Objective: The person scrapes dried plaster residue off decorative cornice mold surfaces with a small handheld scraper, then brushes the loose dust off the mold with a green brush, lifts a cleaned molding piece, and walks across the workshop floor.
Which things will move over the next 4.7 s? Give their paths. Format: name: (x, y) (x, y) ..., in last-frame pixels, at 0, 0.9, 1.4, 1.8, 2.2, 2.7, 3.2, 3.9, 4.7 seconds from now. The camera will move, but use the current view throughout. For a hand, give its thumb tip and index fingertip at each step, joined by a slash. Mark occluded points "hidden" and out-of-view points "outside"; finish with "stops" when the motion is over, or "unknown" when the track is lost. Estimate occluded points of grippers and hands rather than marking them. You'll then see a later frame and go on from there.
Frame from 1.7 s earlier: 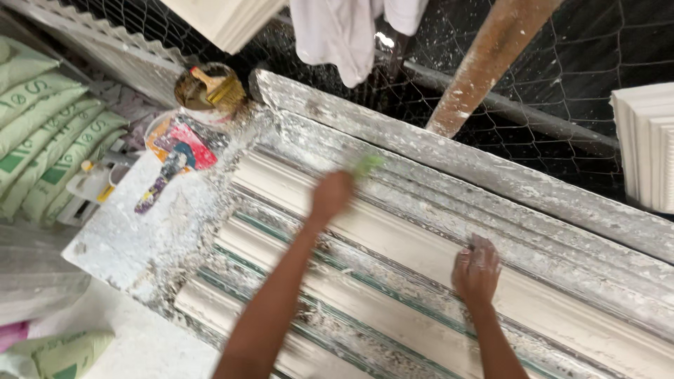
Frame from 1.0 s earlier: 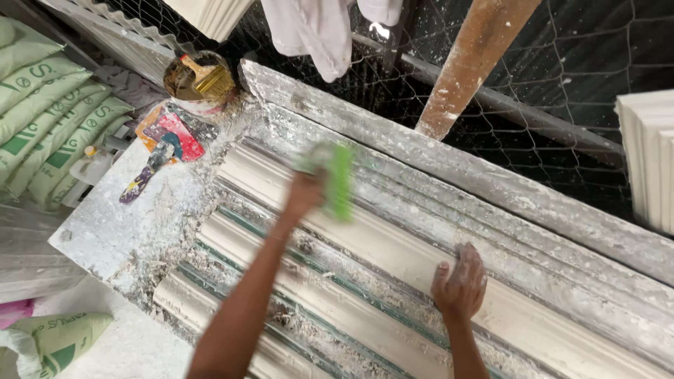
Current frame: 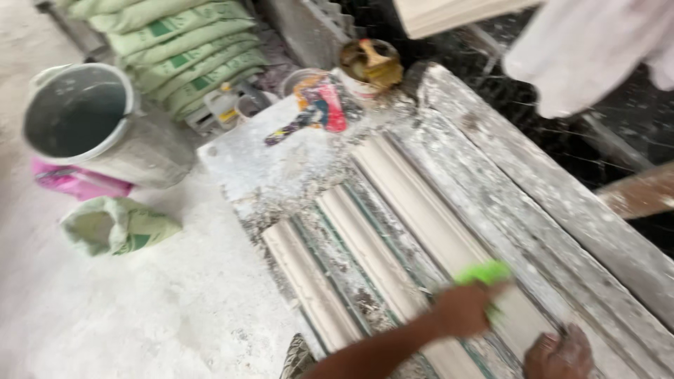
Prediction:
green hand brush: (484, 281) (343, 225) (287, 273) (255, 329) outside (319, 245) (259, 201) (236, 197) outside
left hand: (488, 316)/(503, 277) (361, 250)/(353, 235) (273, 280)/(283, 251) (248, 339)/(250, 312) outside/(304, 354) (317, 257)/(321, 239) (265, 210)/(265, 188) (231, 204)/(238, 197) outside
right hand: (555, 331)/(572, 329) (407, 286)/(413, 270) (362, 264)/(356, 252) (334, 275)/(312, 271) (382, 324)/(355, 315) (381, 288)/(385, 283) (339, 308)/(343, 286) (331, 321)/(342, 299) outside

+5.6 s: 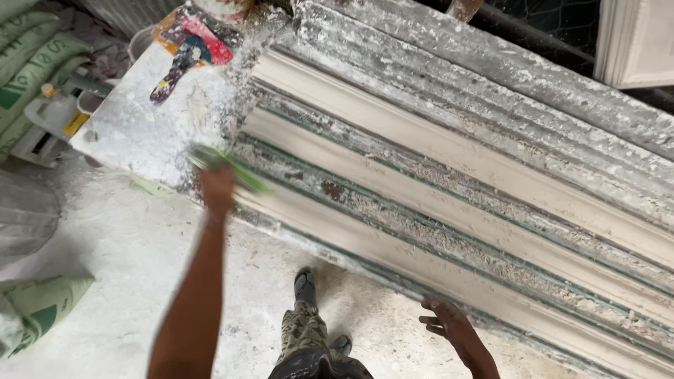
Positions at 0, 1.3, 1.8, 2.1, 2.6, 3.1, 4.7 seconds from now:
green hand brush: (230, 168) (291, 170) (305, 134) (450, 225) (402, 189) (219, 96) (290, 65)
left hand: (251, 163)/(229, 142) (308, 171)/(294, 156) (321, 149)/(300, 132) (434, 205)/(426, 183) (399, 178)/(381, 152) (218, 89)/(209, 62) (303, 95)/(282, 61)
right hand: (439, 299)/(429, 299) (492, 277)/(496, 270) (490, 252)/(497, 241) (470, 216)/(477, 204) (461, 203)/(464, 195) (458, 193)/(466, 184) (479, 213)/(490, 199)

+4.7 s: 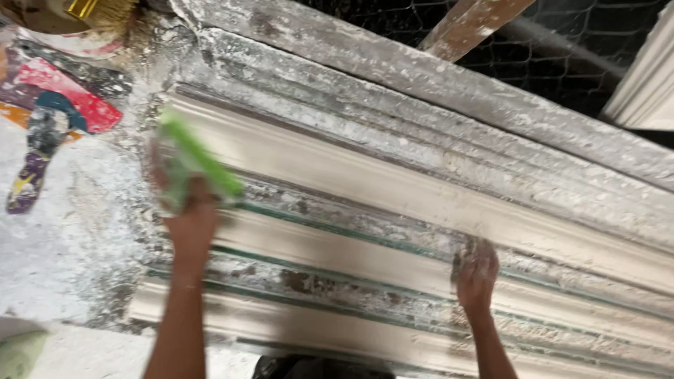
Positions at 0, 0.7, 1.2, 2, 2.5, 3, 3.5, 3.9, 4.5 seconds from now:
green hand brush: (192, 160) (259, 152) (462, 192) (395, 143) (563, 216) (489, 229) (360, 234) (399, 227) (508, 314)
left hand: (223, 186)/(173, 173) (272, 166)/(228, 138) (454, 207)/(438, 172) (403, 156)/(381, 132) (551, 208)/(545, 176) (495, 240)/(490, 212) (358, 237)/(337, 213) (388, 241)/(371, 208) (494, 315)/(491, 278)
right hand: (458, 255)/(470, 239) (529, 278)/(521, 277) (553, 263)/(567, 244) (549, 270)/(564, 251) (536, 261)/(555, 247) (542, 245)/(563, 231) (541, 293)/(537, 291) (527, 296)/(532, 282) (525, 317)/(532, 303)

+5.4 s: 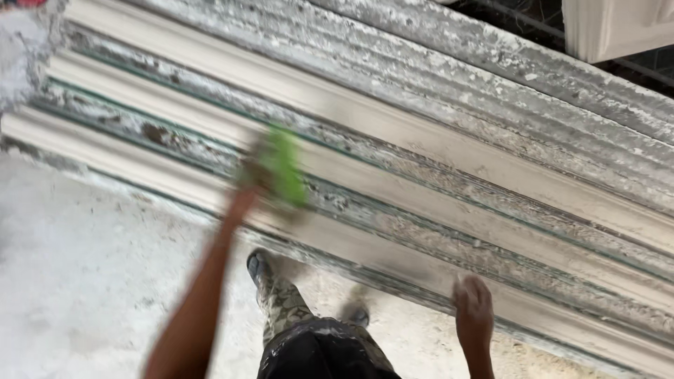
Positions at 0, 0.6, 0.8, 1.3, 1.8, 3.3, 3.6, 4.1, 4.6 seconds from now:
green hand brush: (278, 168) (303, 208) (200, 226) (263, 234) (456, 339) (386, 214) (453, 271) (359, 218) (342, 175)
left hand: (262, 169)/(265, 157) (285, 220)/(272, 193) (188, 225)/(162, 204) (243, 249)/(242, 230) (449, 349)/(451, 313) (379, 222)/(374, 204) (460, 274)/(446, 250) (371, 221)/(350, 200) (343, 185)/(322, 163)
right hand: (461, 288)/(470, 280) (464, 320)/(450, 319) (460, 329)/(443, 325) (482, 337)/(463, 332) (495, 342)/(469, 335) (568, 308)/(562, 309) (532, 289)/(524, 278) (513, 274)/(519, 255) (520, 276)/(530, 258)

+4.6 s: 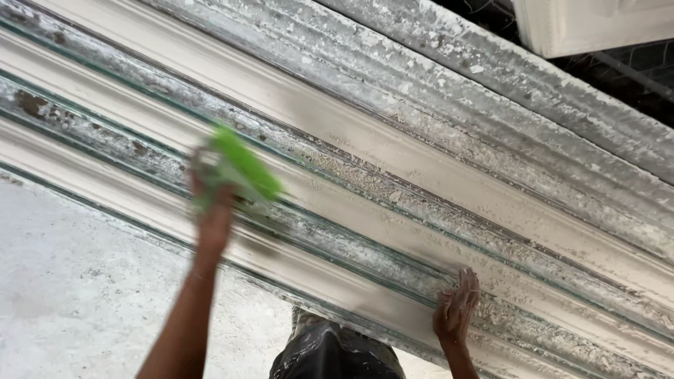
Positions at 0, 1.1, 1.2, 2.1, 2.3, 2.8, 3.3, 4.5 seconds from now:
green hand brush: (235, 169) (344, 170) (227, 95) (469, 212) (403, 138) (497, 199) (545, 211) (538, 226)
left hand: (228, 183)/(214, 153) (330, 178)/(315, 139) (226, 108)/(215, 82) (462, 212)/(460, 185) (391, 142)/(387, 116) (490, 184)/(490, 158) (549, 198)/(532, 171) (541, 239)/(531, 204)
right hand: (446, 291)/(461, 272) (465, 237)/(480, 221) (466, 239)/(479, 223) (475, 248)/(488, 230) (507, 256)/(528, 243) (507, 252)/(529, 242) (486, 253)/(492, 239) (586, 278)/(599, 260)

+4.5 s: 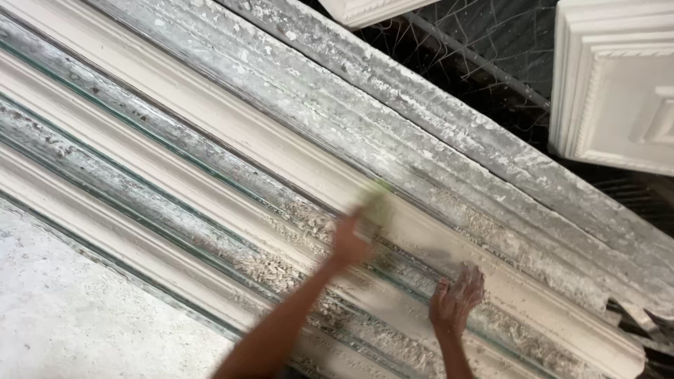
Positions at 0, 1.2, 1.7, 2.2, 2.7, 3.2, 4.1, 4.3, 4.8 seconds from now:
green hand brush: (374, 212) (330, 256) (174, 217) (182, 209) (274, 254) (330, 319) (66, 245) (261, 356) (216, 330)
left hand: (377, 226)/(368, 188) (323, 244)/(318, 230) (180, 211)/(163, 181) (194, 226)/(180, 202) (251, 259)/(248, 227) (310, 298)/(322, 281) (89, 261)/(107, 243) (247, 369)/(255, 334) (225, 343)/(206, 310)
right hand: (445, 281)/(465, 264) (434, 295)/(429, 290) (420, 312)/(418, 303) (424, 342)/(441, 328) (419, 362)/(429, 349) (407, 374)/(428, 363) outside outside outside

